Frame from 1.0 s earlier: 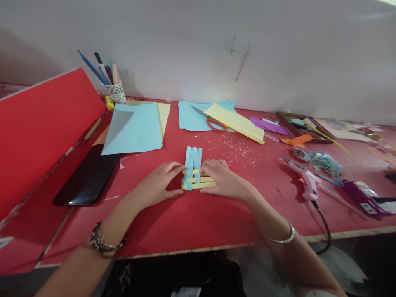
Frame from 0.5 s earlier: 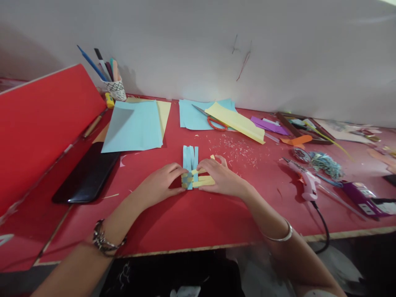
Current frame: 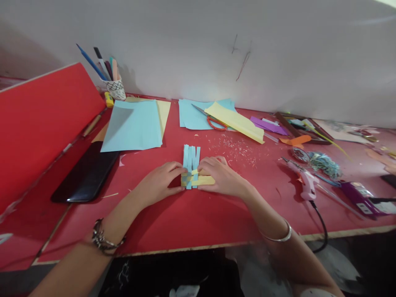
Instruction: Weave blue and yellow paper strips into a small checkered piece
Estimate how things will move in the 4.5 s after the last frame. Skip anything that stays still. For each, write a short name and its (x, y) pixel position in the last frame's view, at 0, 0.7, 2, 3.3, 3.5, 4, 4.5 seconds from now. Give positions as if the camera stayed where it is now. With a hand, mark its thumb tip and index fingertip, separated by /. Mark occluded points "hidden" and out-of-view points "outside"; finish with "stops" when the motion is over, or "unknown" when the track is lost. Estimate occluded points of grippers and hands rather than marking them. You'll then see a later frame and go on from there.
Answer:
left hand: (184, 187)/(188, 175) (186, 192)/(188, 177) (185, 195)/(187, 182) (185, 192)/(188, 184) (185, 192)/(188, 184) (185, 193)/(188, 185) (164, 157)/(163, 149)
right hand: (196, 188)/(197, 176) (195, 191)/(196, 178) (189, 197)/(190, 181) (190, 193)/(190, 184) (190, 194)/(190, 184) (190, 190)/(190, 185) (195, 174)/(197, 176)

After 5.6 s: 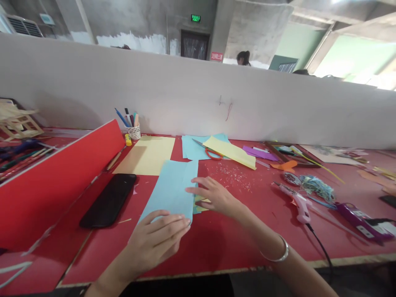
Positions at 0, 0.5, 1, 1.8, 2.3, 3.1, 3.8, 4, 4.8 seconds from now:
woven blue and yellow paper strips: (199, 206) (199, 206) (199, 206) (197, 197) (199, 197) (195, 205) (190, 204) stops
light blue paper sheet: (173, 194) (232, 135) (231, 130) (227, 154) stops
left hand: (177, 231)/(196, 228) (171, 202)/(182, 192) (184, 204)/(188, 193) (188, 214)/(190, 197) (192, 211)/(192, 194) (195, 223)/(198, 202) (183, 223)/(184, 210) stops
right hand: (195, 200)/(187, 195) (251, 147)/(251, 156) (248, 147)/(240, 142) (203, 199)/(200, 196) (207, 199)/(203, 200) (221, 193)/(216, 199) (195, 223)/(194, 214) (194, 223)/(193, 214) (191, 223)/(190, 215)

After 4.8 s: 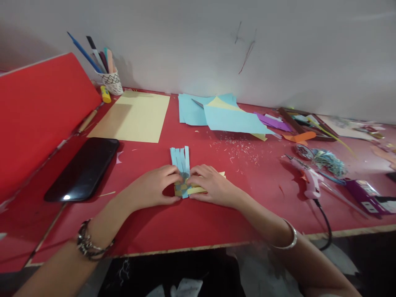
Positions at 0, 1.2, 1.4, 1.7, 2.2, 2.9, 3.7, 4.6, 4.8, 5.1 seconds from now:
woven blue and yellow paper strips: (185, 184) (187, 183) (187, 183) (188, 184) (190, 183) (188, 182) (188, 177) stops
left hand: (179, 196)/(181, 187) (179, 194)/(179, 193) (179, 193)/(177, 193) (178, 189)/(174, 194) (178, 186)/(176, 193) (174, 188)/(174, 193) (182, 193)/(182, 173) (177, 184)/(179, 173) (178, 183)/(181, 175) (176, 179)/(176, 180)
right hand: (189, 197)/(187, 189) (186, 196)/(185, 191) (187, 197)/(185, 192) (188, 196)/(186, 191) (187, 194)/(185, 188) (180, 196)/(181, 184) (187, 186)/(184, 175) (191, 179)/(188, 170) (195, 175)/(192, 167) (197, 175)/(194, 171)

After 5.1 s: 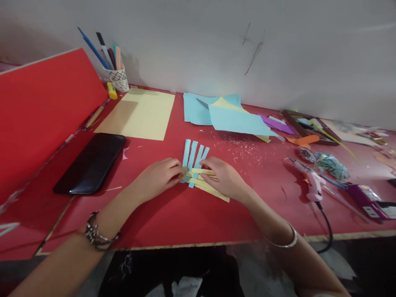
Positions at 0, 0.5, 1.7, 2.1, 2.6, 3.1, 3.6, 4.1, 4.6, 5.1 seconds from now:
woven blue and yellow paper strips: (194, 174) (188, 180) (190, 186) (191, 185) (194, 181) (193, 184) (193, 185) (193, 186) (191, 191) (191, 191)
left hand: (181, 177)/(181, 178) (181, 179)/(176, 173) (185, 179)/(181, 183) (188, 181)/(182, 185) (189, 181)/(180, 188) (189, 178)/(182, 186) (189, 179)/(182, 187) (190, 178)/(185, 180) stops
right hand: (202, 174)/(199, 169) (195, 186)/(188, 179) (191, 174)/(192, 179) (189, 173)/(192, 180) (195, 166)/(199, 174) (193, 170)/(195, 176) (191, 174)/(195, 179) (191, 175)/(194, 179) (188, 179)/(191, 184) (188, 179)/(192, 184)

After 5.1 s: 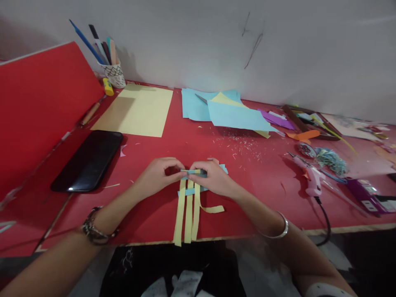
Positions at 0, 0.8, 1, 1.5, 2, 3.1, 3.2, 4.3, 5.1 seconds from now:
left hand: (189, 172)/(183, 176) (188, 172)/(183, 179) (189, 173)/(182, 180) (188, 175)/(180, 182) (188, 174)/(179, 181) (190, 174)/(184, 180) (190, 174)/(184, 180) (190, 176)/(191, 175) (190, 175)/(193, 173)
right hand: (187, 175)/(191, 180) (187, 169)/(192, 179) (188, 169)/(192, 177) (192, 166)/(196, 174) (193, 166)/(196, 174) stops

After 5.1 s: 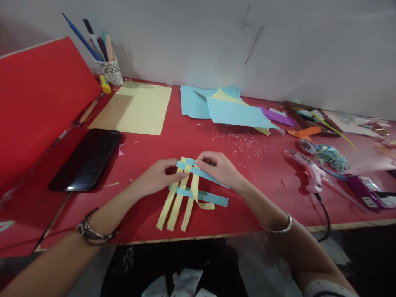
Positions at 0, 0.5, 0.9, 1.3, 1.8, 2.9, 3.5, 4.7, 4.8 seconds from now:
woven blue and yellow paper strips: (187, 182) (186, 183) (191, 191) (194, 190) (194, 188) (195, 188) (197, 188) (195, 190) (194, 191)
left hand: (190, 173)/(192, 171) (190, 173)/(189, 176) (190, 178)/(190, 166) (186, 180)/(187, 173) (185, 180)/(184, 172) (185, 178)/(184, 173) (187, 180)/(185, 173) stops
right hand: (195, 162)/(198, 170) (195, 162)/(198, 169) (194, 171)/(198, 179) (193, 170)/(194, 173) (207, 158)/(204, 160) (199, 175)/(207, 181) stops

